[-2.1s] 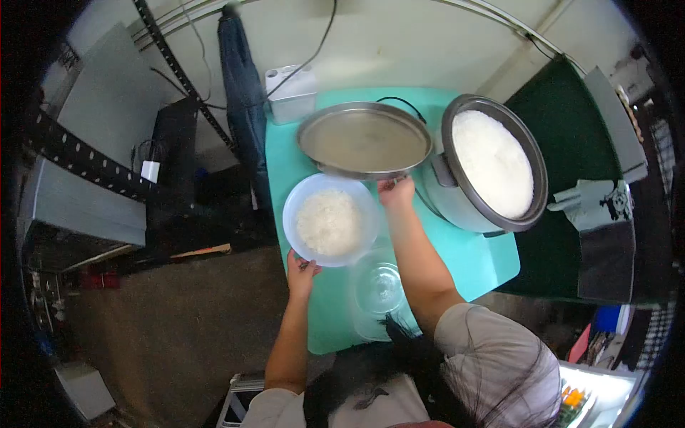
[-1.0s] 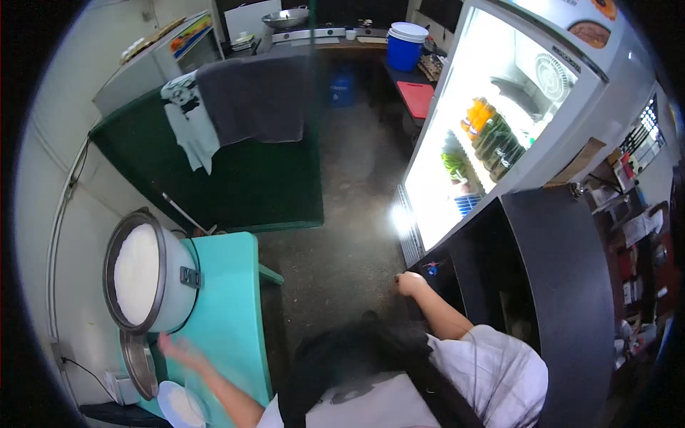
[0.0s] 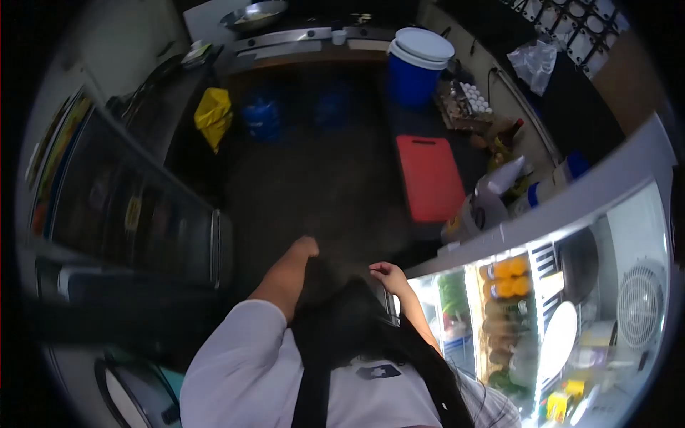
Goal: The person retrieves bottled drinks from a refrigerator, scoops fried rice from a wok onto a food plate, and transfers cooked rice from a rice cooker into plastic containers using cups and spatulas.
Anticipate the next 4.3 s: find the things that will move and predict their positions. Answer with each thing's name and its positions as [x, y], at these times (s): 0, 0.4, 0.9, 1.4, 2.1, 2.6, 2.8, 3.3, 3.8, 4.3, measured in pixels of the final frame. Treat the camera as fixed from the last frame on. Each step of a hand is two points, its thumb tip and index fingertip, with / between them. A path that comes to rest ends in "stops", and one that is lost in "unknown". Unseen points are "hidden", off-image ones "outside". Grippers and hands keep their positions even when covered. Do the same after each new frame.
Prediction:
glass refrigerator door: [541, 326] [541, 326] [541, 326] [541, 326] [553, 302] [551, 308] [550, 311] [560, 300] [497, 206] [494, 277]
left hand: [315, 253]/[315, 247] [288, 229]/[286, 232] [335, 154]/[335, 157] [467, 227]/[473, 224] [474, 233]/[478, 232] [477, 237]/[479, 234] [477, 238]/[481, 236] [483, 236]/[485, 230] [449, 227]/[456, 228] [498, 258]/[497, 278]
right hand: [373, 272]/[372, 265] [387, 192]/[388, 190] [394, 284]/[395, 285] [414, 383]/[415, 378] [405, 400]/[403, 396] [406, 412]/[405, 408] [406, 412]/[406, 409] [406, 413]/[406, 409] [413, 416]/[416, 409] [448, 420]/outside

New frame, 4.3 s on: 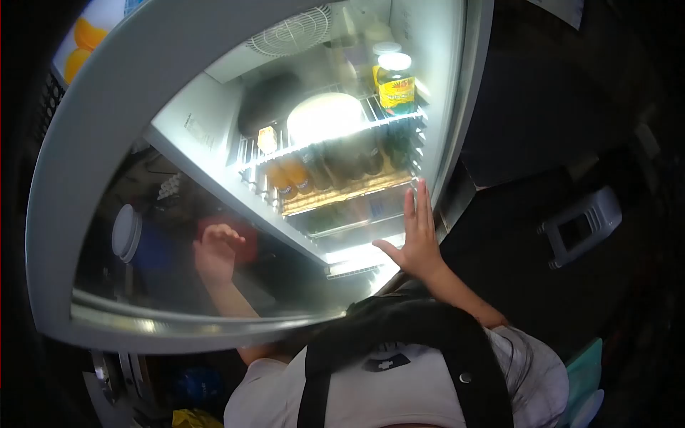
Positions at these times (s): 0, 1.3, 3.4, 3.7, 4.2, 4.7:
glass refrigerator door: [203, 241] [218, 186] [329, 266] [276, 157] [408, 108] [408, 108]
green soda bottle: hidden hidden [234, 254] [227, 269] [290, 285] [502, 160]
left hand: [198, 235]/[218, 229] [177, 248]/[177, 207] [178, 244]/[184, 243] [155, 264]/[160, 262] [252, 286]/[259, 285] [564, 129]/[560, 127]
right hand: [377, 240]/[411, 185] [278, 195]/[280, 179] [264, 325]/[274, 314] [202, 227]/[207, 203] [316, 250]/[316, 236] [511, 333]/[518, 327]

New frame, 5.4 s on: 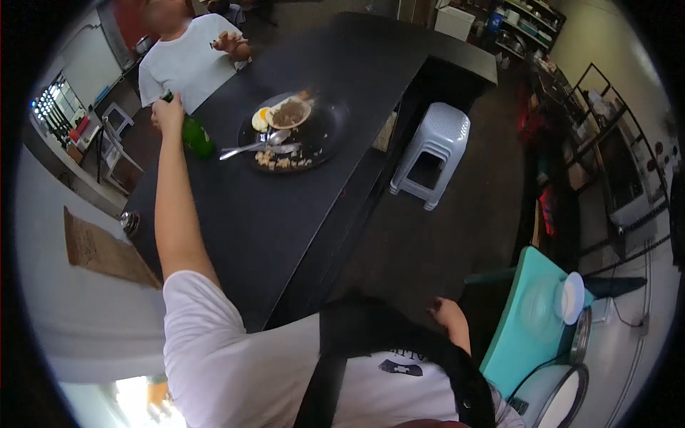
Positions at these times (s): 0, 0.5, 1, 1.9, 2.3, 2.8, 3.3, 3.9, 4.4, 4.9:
glass refrigerator door: [134, 401] [134, 401] [134, 401] [134, 401] [134, 401] [134, 401] [134, 401] [136, 359] [131, 388] [141, 424]
green soda bottle: [190, 131] [186, 133] [225, 66] [225, 66] [225, 66] [225, 66] [225, 66] hidden hidden hidden
metal spoon and fork: [259, 147] [259, 147] [259, 147] [259, 147] [272, 141] [261, 129] [285, 136] hidden hidden hidden
left hand: [176, 89]/[167, 97] [188, 108]/[177, 109] [266, 346]/[255, 324] [228, 183]/[231, 165] [238, 155]/[236, 143] [244, 163]/[237, 168] [253, 237]/[239, 248] outside outside outside
right hand: [430, 308]/[433, 299] [400, 252]/[397, 245] [373, 270]/[363, 271] [336, 111]/[340, 94] [340, 111]/[341, 94] [342, 114]/[336, 100] [346, 113]/[337, 99] [291, 261]/[285, 251] [259, 413]/[255, 406] [229, 406]/[225, 398]

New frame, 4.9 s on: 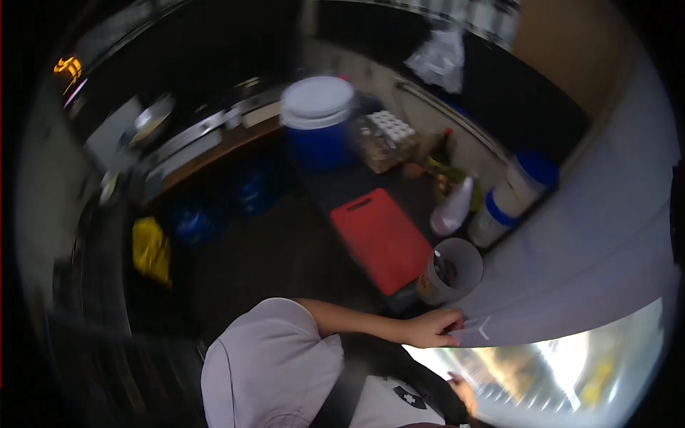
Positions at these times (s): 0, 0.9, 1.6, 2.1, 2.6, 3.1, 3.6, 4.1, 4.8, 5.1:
glass refrigerator door: [551, 369] outside hidden hidden outside [579, 331] stops
green soda bottle: hidden hidden hidden [532, 409] [367, 347] outside hidden hidden hidden hidden
left hand: [456, 342]/[455, 327] [396, 359]/[418, 367] [564, 391]/[574, 379] [536, 411]/[538, 413] [361, 356]/[362, 359] outside unknown
right hand: [446, 381]/[450, 374] [409, 378]/[454, 419] outside outside outside/[446, 423] [447, 423]/[451, 418] outside outside unknown

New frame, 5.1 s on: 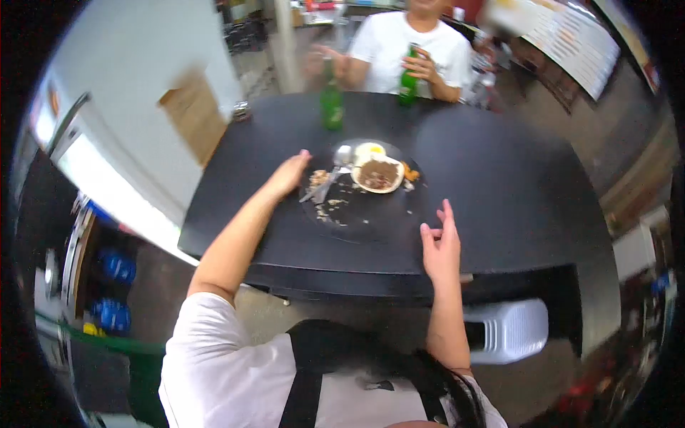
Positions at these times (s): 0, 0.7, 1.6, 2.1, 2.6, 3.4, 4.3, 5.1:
black plate with egg and meat: [359, 190] [351, 197] [340, 166] [232, 225] [172, 209] [145, 217] stops
metal spoon and fork: [329, 178] [329, 178] [329, 178] [329, 178] [329, 178] [329, 178] [131, 222] [133, 220]
left hand: [306, 149]/[312, 155] [289, 201]/[279, 198] [320, 191]/[312, 222] [221, 252]/[222, 266] [168, 238]/[161, 236] [145, 243]/[140, 242] [135, 246]/[137, 245] [87, 297]/[90, 307]
right hand: [426, 224]/[448, 199] [418, 205]/[416, 170] [373, 132]/[354, 118] [251, 195]/[235, 187] [183, 187]/[177, 179] [153, 198]/[149, 193] [139, 222]/[141, 215] [140, 218]/[142, 217]

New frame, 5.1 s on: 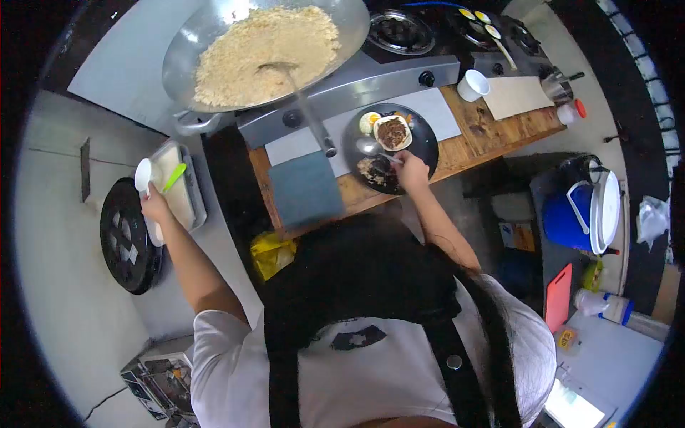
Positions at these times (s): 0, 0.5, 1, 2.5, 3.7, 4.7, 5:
metal spoon and fork: [383, 154] [426, 137] [431, 143] stops
white measuring cup: [144, 175] [139, 177] [152, 274] hidden [244, 44] [217, 61] [239, 171]
white rice paddle with green handle: [170, 181] [170, 181] [170, 181] [283, 27] [260, 33] [356, 51] [435, 92]
left hand: [151, 178]/[147, 193] [141, 189]/[145, 189] [151, 293]/[158, 294] [270, 27]/[263, 37] [225, 36]/[231, 37] [189, 75]/[189, 89] [217, 197]/[226, 199]
right hand: [396, 161]/[398, 159] [433, 142]/[435, 135] [326, 206]/[318, 202] [276, 43]/[279, 45] [272, 26]/[263, 28] [380, 72]/[380, 56] [444, 111]/[445, 108]

